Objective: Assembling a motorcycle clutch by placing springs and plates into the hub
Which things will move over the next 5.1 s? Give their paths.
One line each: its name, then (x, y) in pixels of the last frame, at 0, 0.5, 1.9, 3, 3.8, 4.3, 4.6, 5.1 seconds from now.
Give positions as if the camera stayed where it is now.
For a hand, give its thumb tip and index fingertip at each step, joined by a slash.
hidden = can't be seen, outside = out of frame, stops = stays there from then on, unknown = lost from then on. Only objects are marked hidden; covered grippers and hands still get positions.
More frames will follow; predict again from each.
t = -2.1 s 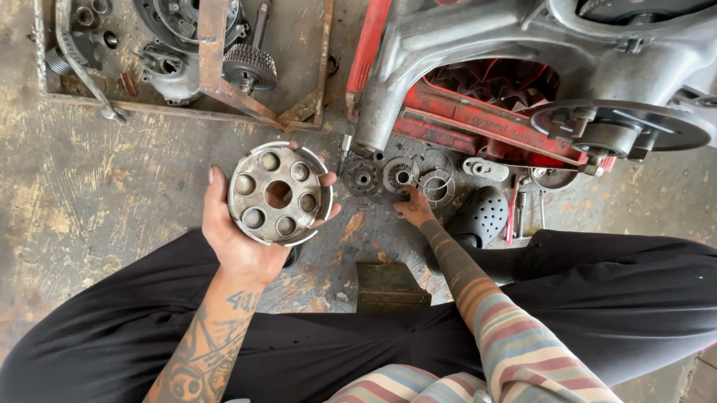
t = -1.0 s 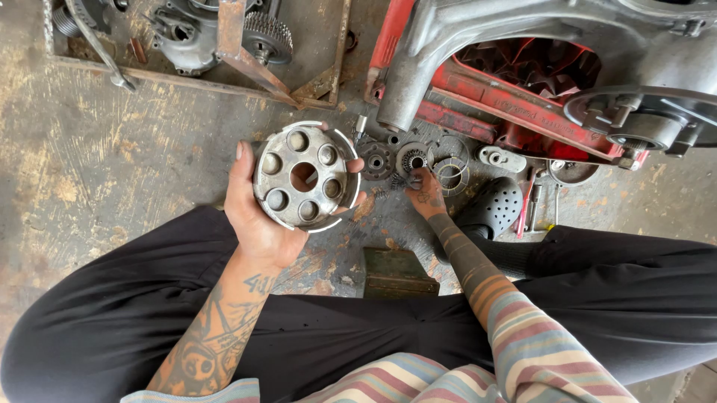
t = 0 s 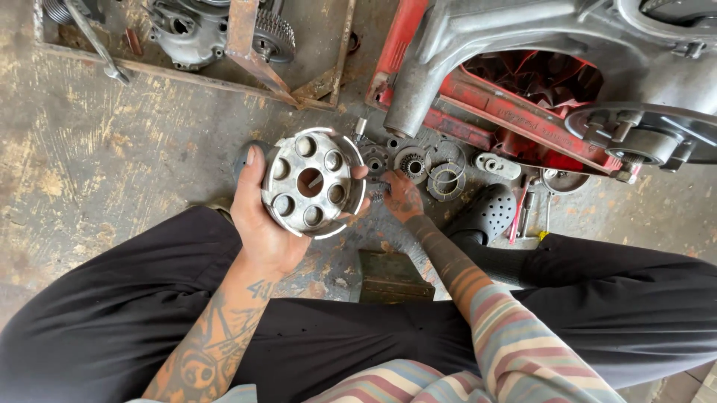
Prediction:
round metal clutch basket with holes: (313, 182) (330, 194) (363, 189) (376, 194) (371, 177) (373, 183) (369, 181) (274, 161)
left hand: (256, 138)/(319, 130) (277, 143)/(336, 152) (387, 213)/(371, 157) (401, 222)/(397, 158) (415, 233)/(422, 200) (397, 223)/(394, 210) (377, 203)/(369, 195) (269, 139)/(261, 145)
right hand: (387, 189)/(384, 177) (364, 216)/(366, 209) (409, 157)/(349, 160) (396, 165)/(363, 155) (410, 218)/(391, 216) (374, 162)/(357, 162) (370, 159)/(358, 163) (352, 169)/(353, 180)

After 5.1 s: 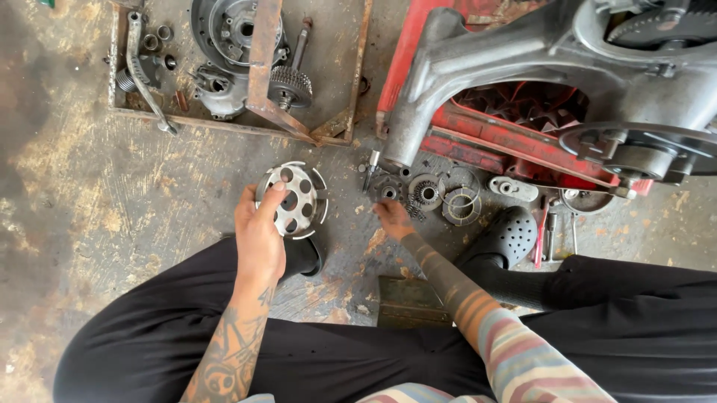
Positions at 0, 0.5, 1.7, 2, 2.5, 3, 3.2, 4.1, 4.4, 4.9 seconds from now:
round metal clutch basket with holes: (291, 200) (314, 202) (341, 177) (335, 182) (361, 192) stops
bunch of small metal spring cups: hidden hidden (499, 247) (492, 241) (480, 237) (452, 284) (494, 277) (446, 261) (396, 263) (387, 238)
left hand: (286, 182)/(280, 187) (298, 191)/(290, 197) (336, 179)/(322, 171) (334, 180)/(315, 174) (399, 237)/(396, 215) (443, 289)/(444, 264) (427, 249)/(437, 241) (372, 246)/(375, 243) (373, 234)/(377, 234) (383, 233)/(380, 231)
right hand: (374, 198)/(375, 208) (384, 174)/(384, 162) (494, 243)/(488, 244) (493, 235)/(484, 240) (486, 231)/(478, 237) (460, 281)/(458, 289) (482, 242)/(476, 248) (438, 260)/(435, 260) (395, 250)/(394, 259) (394, 229)/(397, 241)

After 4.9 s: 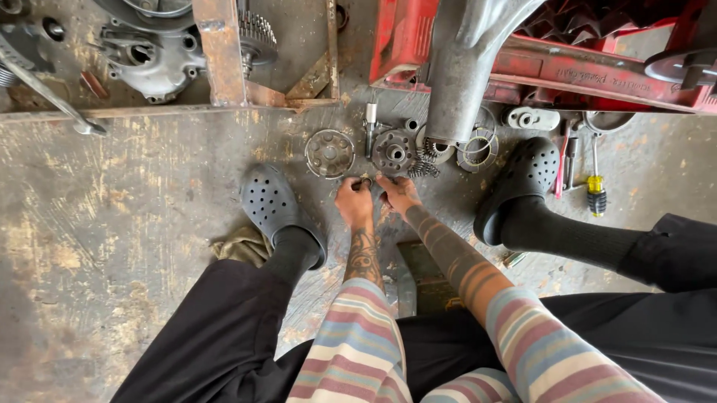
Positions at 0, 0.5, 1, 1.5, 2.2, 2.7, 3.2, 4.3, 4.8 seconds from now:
bunch of small metal spring cups: (372, 187) (370, 180) stops
left hand: (366, 184)/(362, 181) (362, 180)/(359, 174) (360, 181)/(358, 173) (357, 184)/(357, 181) (360, 188)/(358, 185) (357, 185)/(354, 181) (354, 184)/(352, 180) (354, 185)/(352, 181) (350, 186)/(348, 184)
right hand: (378, 176)/(383, 187) (379, 169)/(378, 192) (382, 172)/(377, 189) (380, 191)/(383, 187) (376, 187)/(374, 191) (383, 177)/(384, 183) (380, 178)/(381, 183) (376, 188)/(373, 194) (382, 186)/(377, 195)

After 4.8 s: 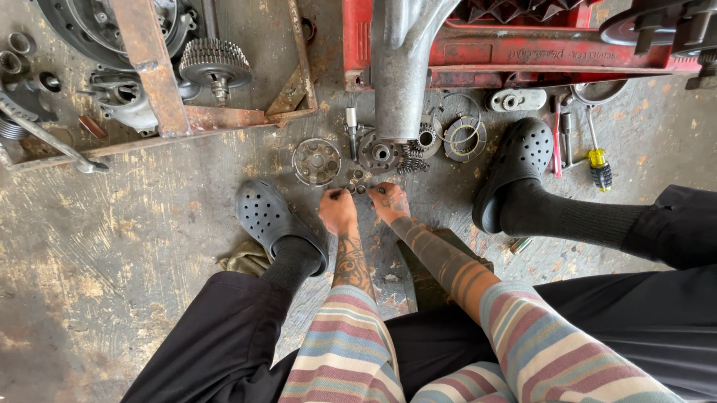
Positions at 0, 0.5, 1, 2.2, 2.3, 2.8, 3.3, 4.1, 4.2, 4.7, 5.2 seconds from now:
right hand: (374, 188)/(370, 197) (376, 189)/(381, 189) (371, 196)/(381, 186) (376, 193)/(379, 193) (376, 193)/(379, 194) (378, 193)/(380, 195) (390, 189)/(389, 193) (388, 198)/(385, 201) (385, 196)/(382, 199) (365, 186)/(360, 171) (365, 181)/(360, 167)

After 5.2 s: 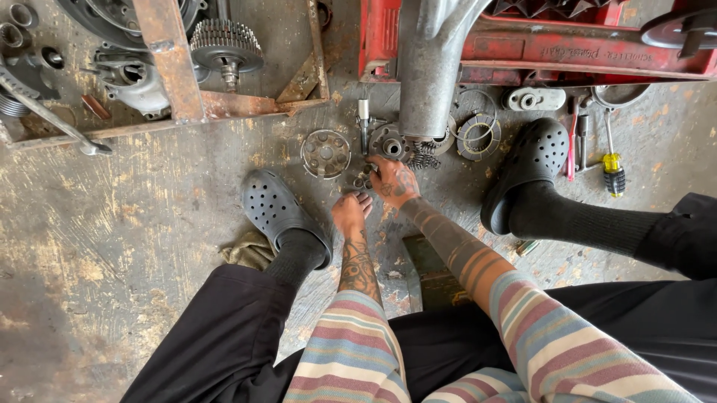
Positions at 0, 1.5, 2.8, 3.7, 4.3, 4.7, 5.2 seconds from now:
right hand: (373, 172)/(368, 158) (379, 175)/(376, 169) (385, 188)/(389, 188) stops

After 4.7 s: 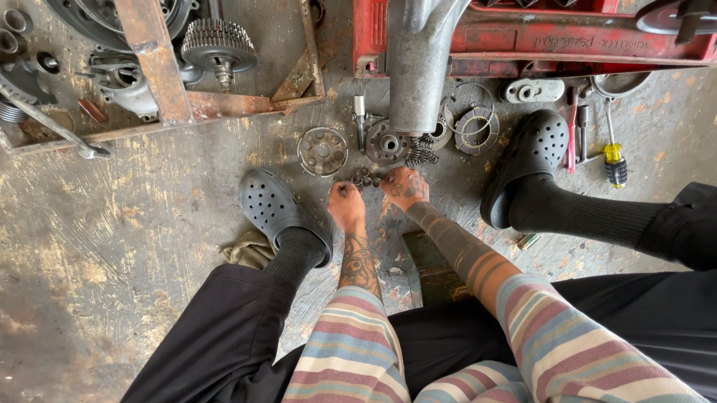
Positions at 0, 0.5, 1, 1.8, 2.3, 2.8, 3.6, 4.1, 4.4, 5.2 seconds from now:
right hand: (382, 182)/(386, 184) (382, 181)/(386, 185) (383, 179)/(388, 182) (381, 181)/(384, 185) (381, 185)/(383, 192) (376, 185)/(380, 190) (400, 182)/(393, 186) (411, 190)/(407, 184) (413, 188)/(409, 185) (373, 173)/(372, 170)

